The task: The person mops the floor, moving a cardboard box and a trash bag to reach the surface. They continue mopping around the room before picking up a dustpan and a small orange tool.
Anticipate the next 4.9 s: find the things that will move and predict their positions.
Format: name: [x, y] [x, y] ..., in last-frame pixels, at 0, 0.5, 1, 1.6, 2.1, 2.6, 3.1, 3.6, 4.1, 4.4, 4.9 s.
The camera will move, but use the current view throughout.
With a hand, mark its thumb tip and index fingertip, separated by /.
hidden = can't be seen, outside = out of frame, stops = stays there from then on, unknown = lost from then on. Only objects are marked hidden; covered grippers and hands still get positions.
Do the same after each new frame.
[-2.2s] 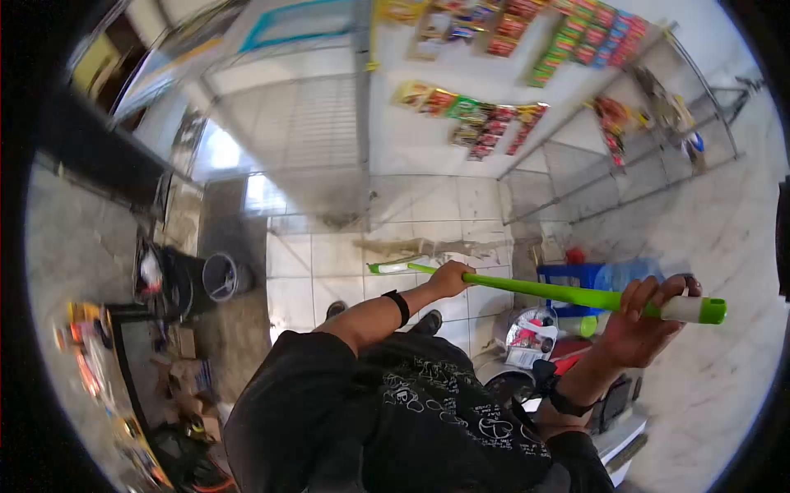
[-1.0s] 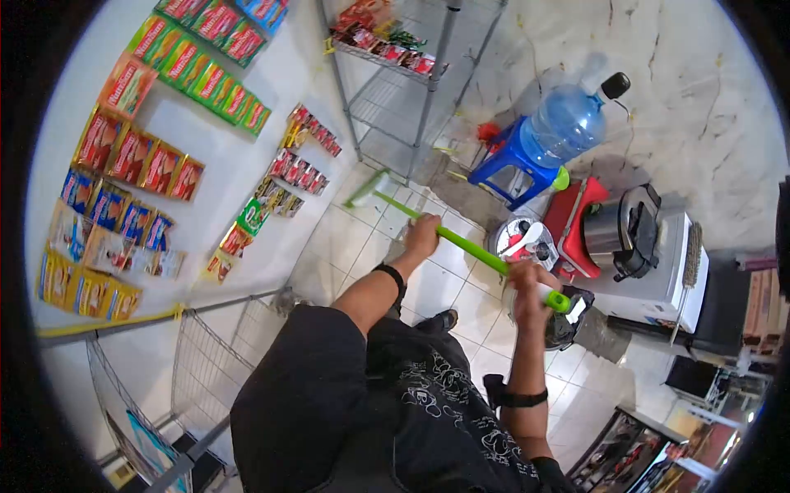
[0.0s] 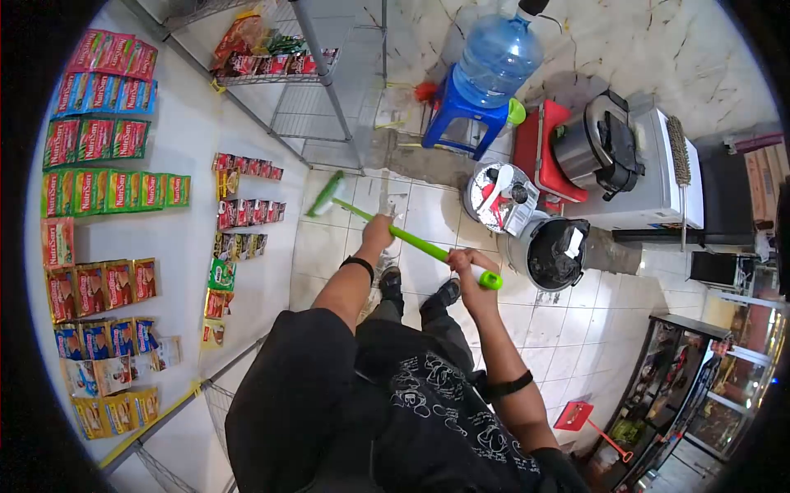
green long-handled broom: [404, 237] [503, 229] [494, 146] [474, 91] [470, 96] [518, 112] [487, 133] [541, 180] [532, 245] [556, 282] [477, 305]
left hand: [397, 230]/[394, 227] [486, 217]/[476, 217] [472, 142]/[472, 137] [465, 105]/[457, 100] [459, 108]/[457, 106] [496, 136]/[489, 136] [467, 150]/[470, 146] [503, 181]/[505, 174] [514, 241]/[511, 230] [518, 261]/[521, 256] [461, 284]/[460, 279]
right hand: [460, 253]/[454, 267] [611, 309]/[606, 308] [544, 196]/[549, 201] [514, 102]/[519, 107] [504, 103]/[508, 105] [611, 85]/[604, 104] [549, 116]/[545, 130] [660, 198]/[644, 211] [597, 260]/[588, 273] [668, 312]/[652, 321] [560, 333]/[547, 346]

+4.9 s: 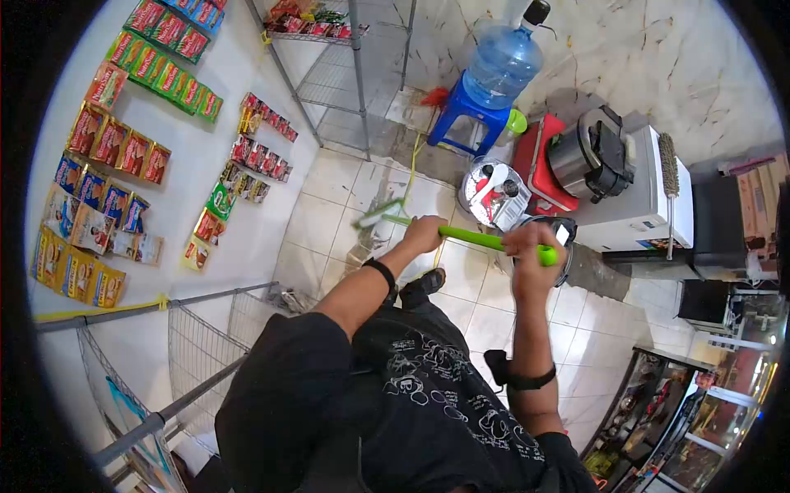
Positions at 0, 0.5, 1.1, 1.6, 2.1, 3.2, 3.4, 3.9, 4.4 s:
green long-handled broom: [454, 233] [389, 226] [470, 221] [491, 258] [439, 234] [513, 475] outside [492, 369] [525, 395]
left hand: [443, 235]/[443, 232] [385, 220]/[383, 214] [466, 218]/[465, 214] [482, 260]/[482, 252] [437, 225]/[434, 224] [500, 457]/[498, 455] [508, 473]/[506, 470] [479, 343]/[478, 338] [504, 383]/[501, 379]
right hand: [530, 222]/[518, 241] [420, 256]/[422, 258] [522, 265]/[517, 273] [581, 277]/[558, 283] [488, 270]/[482, 281] outside outside [526, 430]/[519, 429] [580, 440]/[560, 445]

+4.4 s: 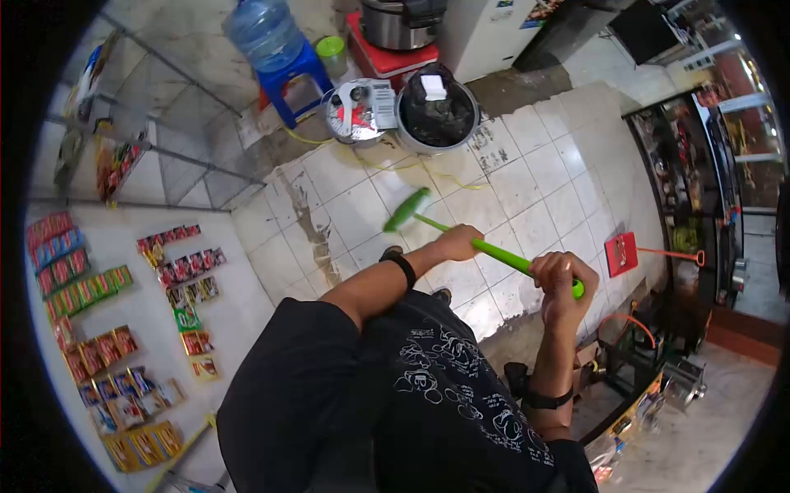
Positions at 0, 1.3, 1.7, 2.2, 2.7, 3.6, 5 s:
green long-handled broom: [485, 248] [607, 368] [537, 347] [604, 364] [588, 311] [574, 427] [622, 334]
left hand: [480, 249]/[475, 248] [585, 347]/[582, 344] [512, 335]/[505, 330] [582, 349]/[578, 345] [560, 300]/[557, 300] [526, 419]/[526, 416] [591, 327]/[591, 325]
right hand: [565, 258]/[549, 281] [654, 416]/[641, 419] [601, 365]/[597, 372] [642, 400]/[639, 403] [645, 345]/[634, 356] [622, 490]/[607, 491] [654, 385]/[645, 378]

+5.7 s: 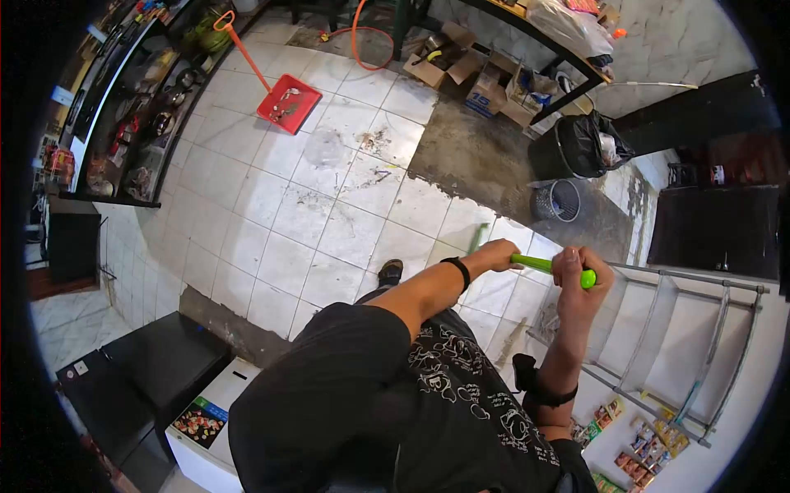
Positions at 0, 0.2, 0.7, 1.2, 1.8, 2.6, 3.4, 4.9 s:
green long-handled broom: [527, 261] [502, 256] [539, 237] [549, 165] [538, 111] [375, 280] [314, 232] [256, 336]
left hand: [521, 270]/[514, 263] [492, 261]/[483, 258] [525, 236]/[524, 233] [533, 176]/[532, 173] [513, 127]/[511, 124] [383, 276]/[381, 278] [329, 221]/[328, 221] [267, 323]/[265, 322]
right hand: [570, 247]/[567, 275] [618, 257]/[599, 278] [681, 274]/[655, 293] [614, 148]/[610, 168] [626, 86]/[617, 100] [342, 211]/[371, 210] [281, 101]/[316, 115] [215, 307]/[230, 307]

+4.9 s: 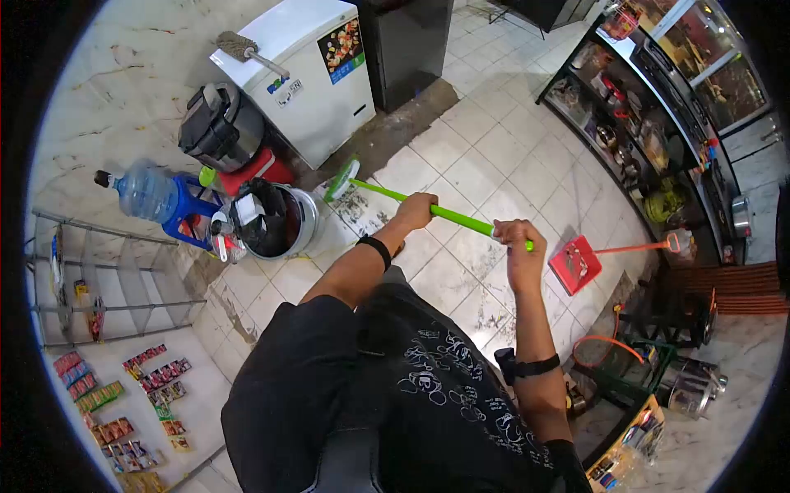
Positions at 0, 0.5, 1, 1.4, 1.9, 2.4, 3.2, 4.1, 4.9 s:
green long-handled broom: [442, 212] [440, 150] [524, 211] [502, 188] [497, 199] [538, 244] [453, 137] [420, 136] [495, 250]
left hand: [434, 212]/[435, 209] [446, 165]/[439, 163] [517, 240]/[517, 241] [490, 203]/[487, 202] [495, 218]/[491, 201] [525, 269]/[523, 262] [453, 150]/[448, 147] [414, 157]/[412, 155] [473, 249]/[475, 249]
right hand: [513, 222]/[504, 235] [479, 148]/[470, 154] [627, 207]/[596, 219] [586, 220]/[569, 225] [526, 215]/[514, 220] [618, 268]/[602, 268] [476, 141]/[479, 150] [454, 120]/[457, 129] [573, 282]/[570, 299]

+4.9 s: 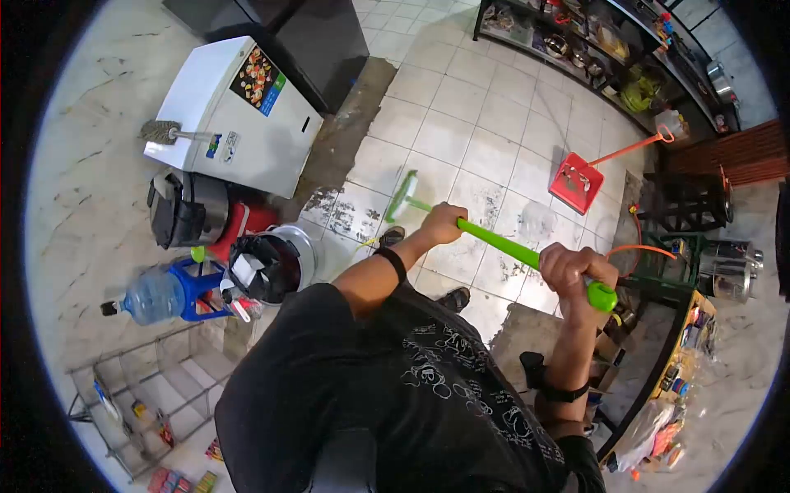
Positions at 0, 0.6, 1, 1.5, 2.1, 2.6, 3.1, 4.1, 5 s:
green long-handled broom: [478, 232] [448, 273] [528, 292] [595, 274] [570, 115] [608, 180] [638, 212] [630, 224] [632, 224]
left hand: [462, 225]/[464, 224] [435, 264]/[435, 260] [512, 280]/[515, 278] [568, 264]/[577, 255] [553, 109]/[559, 108] [595, 152]/[611, 159] [665, 122]/[675, 124] [657, 144]/[658, 149] [664, 168]/[662, 170]
right hand: [561, 268]/[565, 282] [495, 311]/[502, 309] [576, 332]/[587, 337] [689, 320]/[678, 325] [604, 135]/[608, 129] [600, 155]/[593, 150] [642, 198]/[640, 199] [632, 222]/[632, 223] [632, 220]/[629, 221]

